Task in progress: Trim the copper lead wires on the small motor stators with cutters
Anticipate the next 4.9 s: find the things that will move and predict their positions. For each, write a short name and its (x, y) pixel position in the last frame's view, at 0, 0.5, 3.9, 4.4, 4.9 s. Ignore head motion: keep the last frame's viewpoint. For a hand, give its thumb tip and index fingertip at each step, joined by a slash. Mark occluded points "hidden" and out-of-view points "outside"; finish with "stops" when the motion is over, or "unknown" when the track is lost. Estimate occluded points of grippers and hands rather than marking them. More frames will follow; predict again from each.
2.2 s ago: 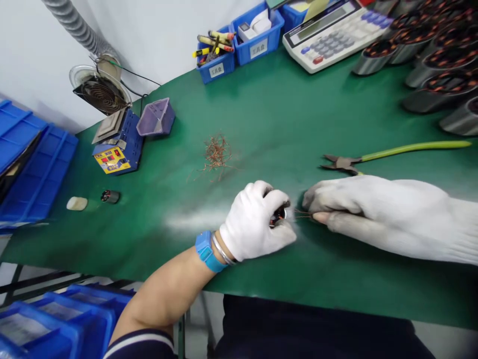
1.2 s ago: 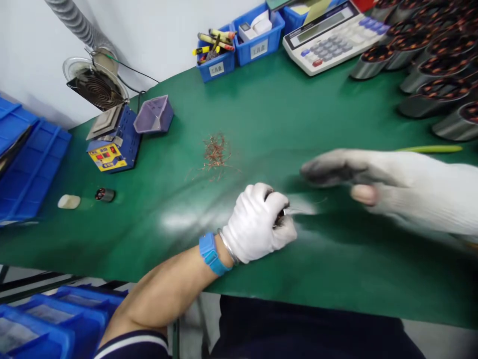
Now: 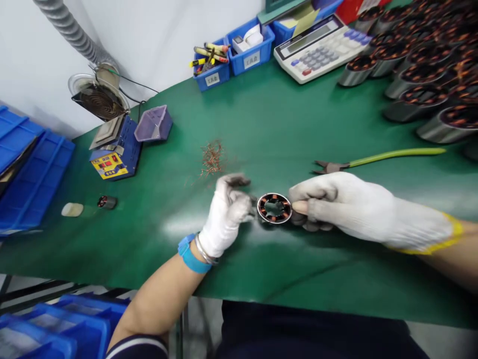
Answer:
small metal stator with copper windings: (274, 209) (288, 229) (249, 201) (250, 202) (247, 211)
green-handled wire cutters: (358, 168) (358, 168) hidden hidden (316, 226)
left hand: (266, 200)/(250, 186) (296, 261)/(272, 252) (257, 200)/(257, 208) (257, 200)/(259, 207) (247, 225)/(254, 180)
right hand: (285, 213)/(303, 221) (302, 214)/(311, 223) unknown

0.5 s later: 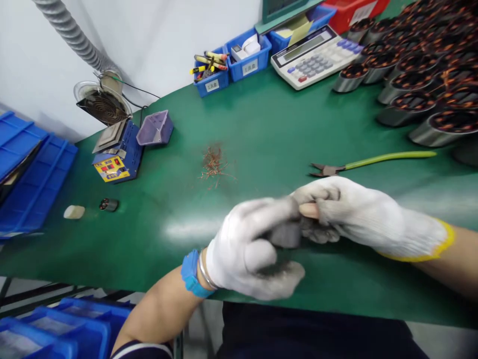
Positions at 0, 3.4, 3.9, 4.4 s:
small metal stator with copper windings: (285, 229) (248, 203) (249, 204) (246, 213)
green-handled wire cutters: (353, 171) hidden hidden (312, 227)
left hand: (293, 260)/(270, 252) (256, 202)/(256, 210) (256, 202)/(258, 209) (246, 227)/(253, 183)

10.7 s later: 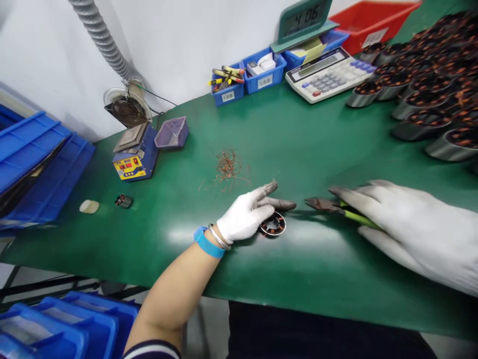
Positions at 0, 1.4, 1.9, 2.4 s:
green-handled wire cutters: (353, 213) hidden hidden (334, 213)
left hand: (282, 208)/(276, 183) (279, 211)/(276, 181) (277, 208)/(270, 178) (250, 187)/(238, 167)

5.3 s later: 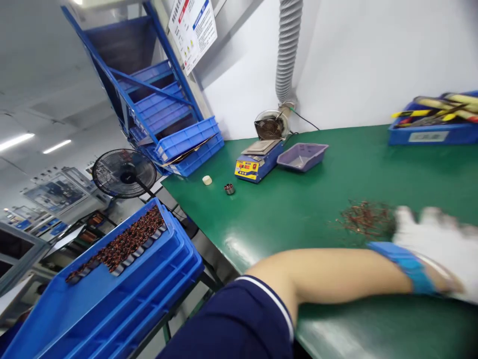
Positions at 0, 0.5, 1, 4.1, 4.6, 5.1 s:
small metal stator with copper windings: (229, 188) (229, 187) (416, 315) (435, 350) (416, 332) (423, 345)

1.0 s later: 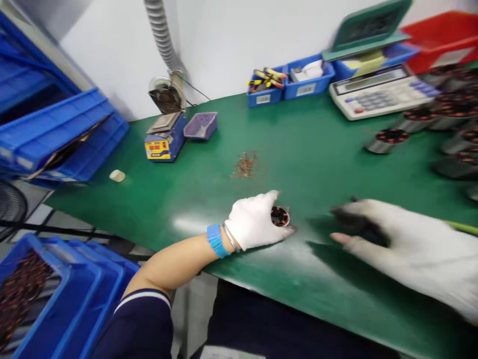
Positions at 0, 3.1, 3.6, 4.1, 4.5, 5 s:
small metal stator with copper windings: (279, 217) (289, 231) (281, 227) (285, 232) (287, 232) (296, 233)
left hand: (293, 232)/(277, 190) (300, 244)/(288, 189) (295, 243)/(285, 190) (291, 230)/(299, 225) (297, 231)/(299, 225) (301, 234)/(304, 230)
right hand: (335, 236)/(333, 221) (319, 233)/(312, 233) (307, 238)/(300, 222) (325, 219)/(326, 210) (310, 230)/(315, 243) (319, 231)/(311, 230)

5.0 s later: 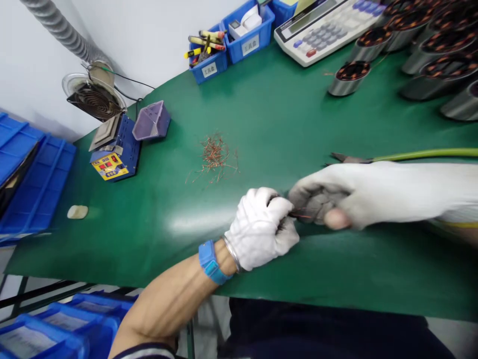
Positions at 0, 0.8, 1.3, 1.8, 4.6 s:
small metal stator with copper windings: (282, 214) (276, 219) (281, 236) (278, 225) (246, 202)
green-handled wire cutters: (377, 161) (377, 161) (377, 161) (377, 161) (317, 209)
left hand: (287, 221)/(289, 214) (276, 215)/(273, 210) (286, 265)/(255, 243) (277, 239)/(257, 238) (250, 198)/(253, 206)
right hand: (304, 214)/(296, 209) (290, 229)/(314, 234) (296, 225)/(317, 236) unknown

